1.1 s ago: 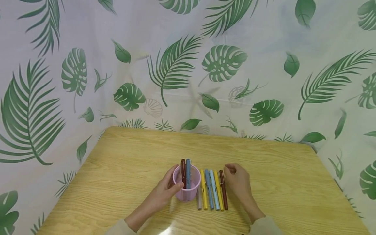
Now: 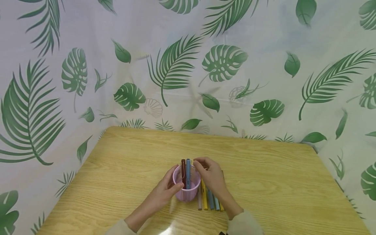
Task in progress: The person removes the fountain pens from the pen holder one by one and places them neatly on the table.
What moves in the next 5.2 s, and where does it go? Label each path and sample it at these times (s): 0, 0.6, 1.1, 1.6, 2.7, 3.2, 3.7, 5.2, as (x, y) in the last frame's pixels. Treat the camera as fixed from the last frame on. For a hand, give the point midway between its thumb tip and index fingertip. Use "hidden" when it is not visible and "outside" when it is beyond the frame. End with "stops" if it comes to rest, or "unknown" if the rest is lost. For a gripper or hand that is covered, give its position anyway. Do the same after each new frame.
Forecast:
blue fountain pen: (188, 175) (188, 176) (193, 174) (197, 170) (233, 167) (255, 171) (261, 176) (240, 184)
right hand: (199, 157) (192, 160) (199, 160) (210, 159) (243, 152) (263, 154) (266, 158) (242, 163)

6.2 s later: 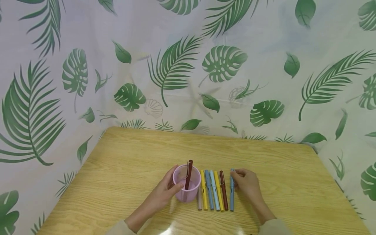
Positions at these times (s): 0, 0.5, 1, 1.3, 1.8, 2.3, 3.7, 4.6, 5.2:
dark red fountain pen: (189, 175) (189, 175) (189, 175) (189, 175) (189, 175) (189, 175) (190, 176) (196, 176) (206, 171)
right hand: (234, 167) (232, 168) (232, 168) (233, 168) (229, 162) (212, 159) (193, 160) (207, 158) (223, 156)

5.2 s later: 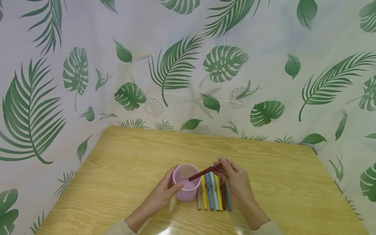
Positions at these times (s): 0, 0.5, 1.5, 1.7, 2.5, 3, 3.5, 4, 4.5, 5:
dark red fountain pen: (206, 171) (226, 167) (261, 176) (259, 178) (251, 181) (243, 184) (239, 188) (237, 189) stops
right hand: (223, 156) (242, 153) (270, 155) (267, 156) (255, 159) (246, 161) (242, 164) (239, 166) (238, 166) (236, 168)

